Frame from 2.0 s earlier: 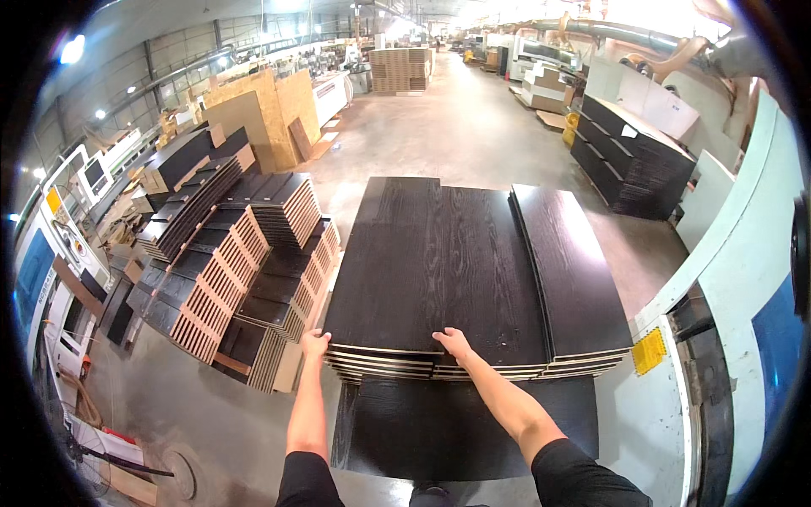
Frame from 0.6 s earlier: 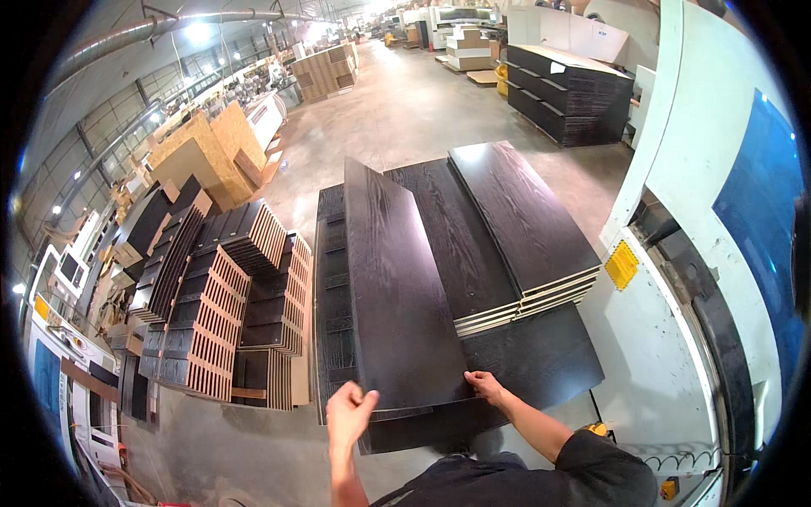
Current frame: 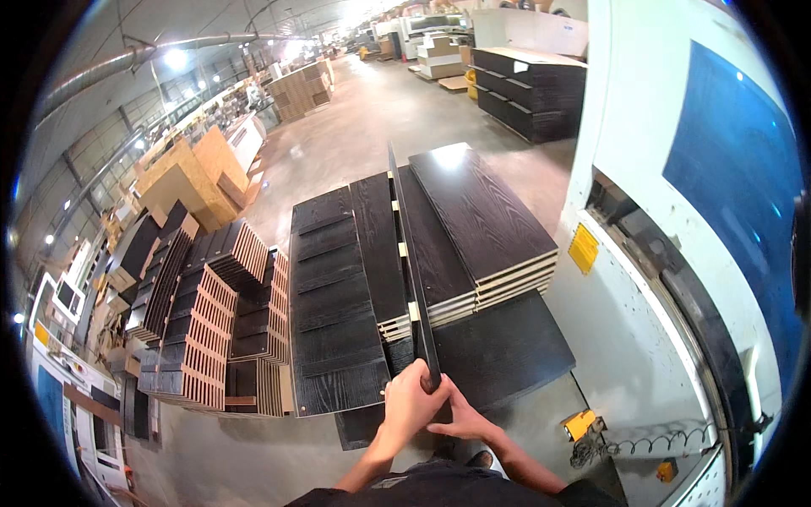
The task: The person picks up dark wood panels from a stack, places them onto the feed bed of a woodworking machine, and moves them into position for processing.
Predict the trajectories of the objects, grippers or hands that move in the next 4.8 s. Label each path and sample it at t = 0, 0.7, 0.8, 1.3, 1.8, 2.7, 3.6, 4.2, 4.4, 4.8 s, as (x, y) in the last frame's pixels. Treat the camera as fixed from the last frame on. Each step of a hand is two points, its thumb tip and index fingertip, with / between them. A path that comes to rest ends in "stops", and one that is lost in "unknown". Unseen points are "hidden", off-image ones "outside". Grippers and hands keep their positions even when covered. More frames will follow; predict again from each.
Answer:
black wood-grain panel with battens: (411, 266) (471, 296) (484, 305) (492, 360) (528, 393) outside hidden hidden hidden hidden
left hand: (446, 378)/(424, 386) (394, 358)/(392, 359) (405, 352)/(401, 346) (424, 298)/(415, 278) (435, 303)/(426, 289) outside/(655, 506) outside/(692, 489) outside/(709, 484) (689, 506)/(713, 480) (691, 506)/(713, 483)
right hand: (431, 424)/(442, 374) (542, 379)/(543, 376) (563, 380)/(561, 379) (595, 434)/(588, 436) (608, 476)/(603, 477) unknown

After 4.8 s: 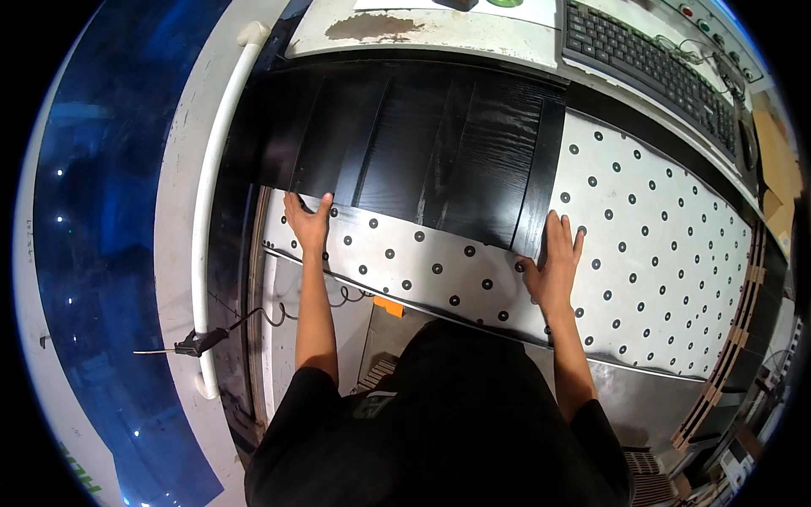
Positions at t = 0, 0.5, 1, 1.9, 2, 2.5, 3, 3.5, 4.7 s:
black wood-grain panel with battens: (370, 139) (376, 136) (370, 132) (364, 135) (375, 128) (398, 138) (398, 138) hidden hidden
bundle of black battened wood panels: (750, 352) (750, 352) (750, 352) (750, 352) (750, 352) (750, 352) (750, 352) (750, 352) (719, 374)
left hand: (333, 195)/(294, 186) (329, 197)/(292, 187) (331, 196)/(291, 190) (337, 190)/(295, 185) (339, 188)/(299, 181) (333, 185)/(306, 177) (590, 306)/(596, 274) (672, 305)/(678, 272) (751, 317)/(754, 289)
right hand: (524, 258)/(552, 216) (523, 263)/(549, 217) (520, 258)/(551, 214) (522, 251)/(555, 213) (523, 251)/(557, 218) (500, 348)/(520, 332) (572, 422)/(581, 411) (658, 436)/(656, 418) (688, 465)/(687, 445)

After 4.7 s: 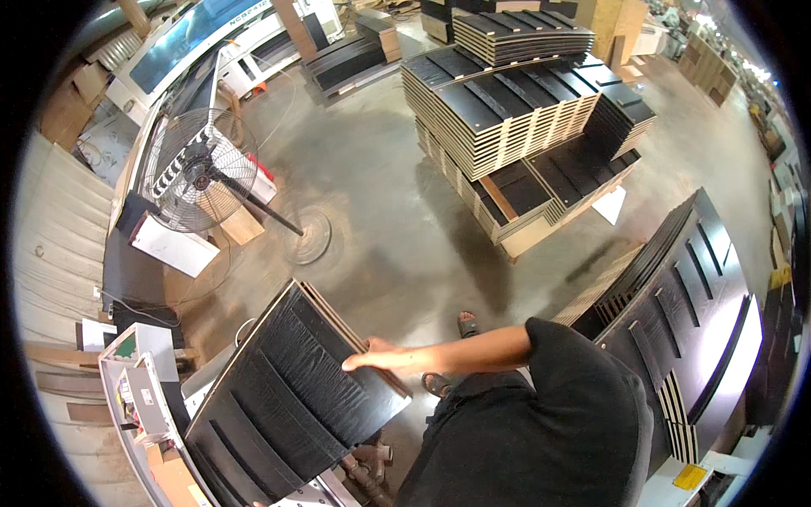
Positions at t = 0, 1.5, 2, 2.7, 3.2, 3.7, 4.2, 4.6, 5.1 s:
bundle of black battened wood panels: (285, 399) (336, 379) (395, 334) (466, 236) (426, 150) (376, 106) (337, 82) (342, 62) (365, 38)
left hand: (258, 506)/outside (203, 397)/(207, 398) (236, 283)/(247, 293) (337, 141)/(342, 155) (343, 76)/(350, 89) (275, 92)/(276, 106) unknown
right hand: (346, 369)/(346, 358) (432, 298)/(428, 316) (499, 283)/(491, 298) (600, 318)/(584, 320) (550, 255)/(541, 258) (488, 96)/(479, 111) (416, 48)/(419, 66) (411, 37)/(409, 48) (415, 25)/(412, 37)

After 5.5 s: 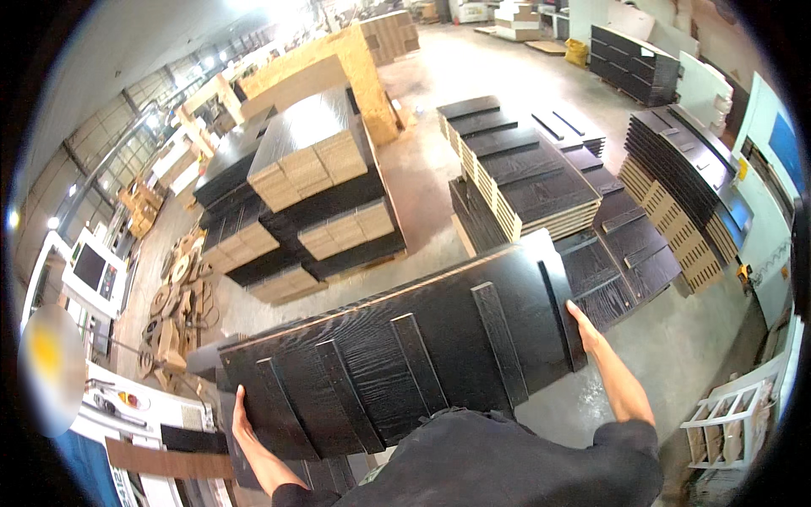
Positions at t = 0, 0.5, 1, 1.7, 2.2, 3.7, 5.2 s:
bundle of black battened wood panels: (412, 355) (465, 271) (474, 248) (497, 160) (509, 149) (515, 162) (507, 127)
left hand: (249, 383)/(258, 384) (326, 193)/(330, 204) (397, 146)/(400, 161) (442, 84)/(444, 96) (466, 83)/(463, 97) (471, 94)/(466, 103) (453, 103)/(448, 129)
right hand: (567, 302)/(548, 314) (611, 353)/(593, 347) (584, 385)/(575, 378) (594, 295)/(585, 299) (607, 227)/(594, 243) (608, 198)/(627, 206) (518, 88)/(521, 105)

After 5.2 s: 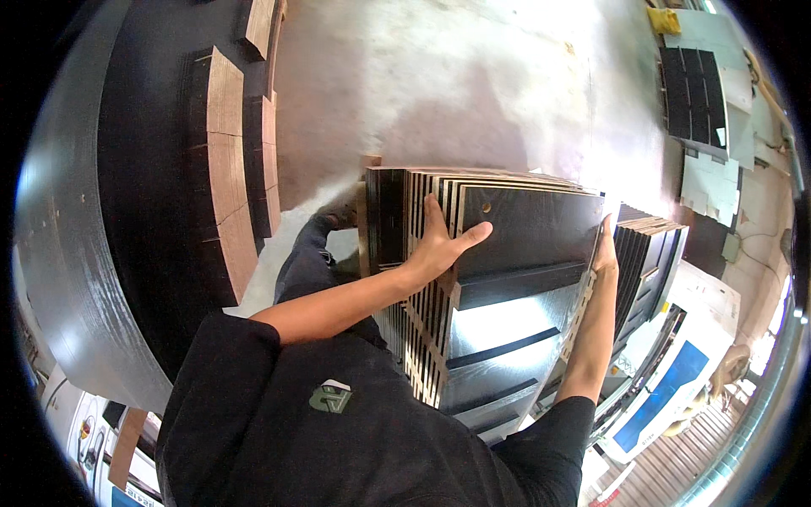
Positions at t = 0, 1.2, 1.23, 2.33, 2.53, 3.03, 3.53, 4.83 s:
bundle of black battened wood panels: (513, 317) (499, 307) (499, 307) (477, 343) (475, 342) (478, 355) (481, 376) (487, 380)
left hand: (485, 227)/(428, 200) (458, 144)/(433, 126) (461, 133)/(440, 121) (499, 140)/(488, 156) (495, 139)/(483, 157) (616, 155)/(599, 128) (547, 401)/(541, 382) (524, 397)/(513, 393)
right hand: (610, 212)/(580, 210) (597, 285)/(600, 276) (590, 300)/(598, 291) (451, 442)/(447, 427) (449, 444)/(443, 430) (425, 442)/(425, 420) (431, 447)/(421, 430) (442, 439)/(414, 420)

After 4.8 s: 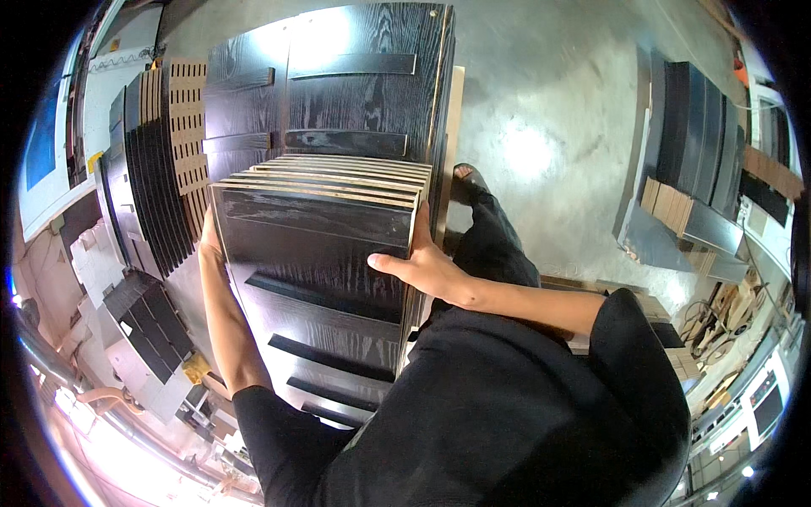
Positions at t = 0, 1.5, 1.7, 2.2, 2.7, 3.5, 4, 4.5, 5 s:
bundle of black battened wood panels: (319, 311) (326, 304) (334, 318) (342, 329) (337, 333) (335, 332) (336, 330) (325, 314) (325, 314)
left hand: (222, 195)/(243, 196) (275, 396)/(268, 393) (334, 432)/(336, 429) (357, 428)/(364, 412) (357, 422)/(367, 408) (357, 427)/(364, 407) (358, 427)/(363, 407) (308, 448)/(295, 436) (544, 305)/(543, 275)
right hand: (372, 262)/(419, 200) (347, 205)/(360, 174) (336, 204)/(371, 178) (338, 159)/(370, 150) (333, 171)/(366, 162) (342, 141)/(357, 160) (356, 113)/(368, 127) (548, 242)/(554, 243) (593, 217)/(587, 214)

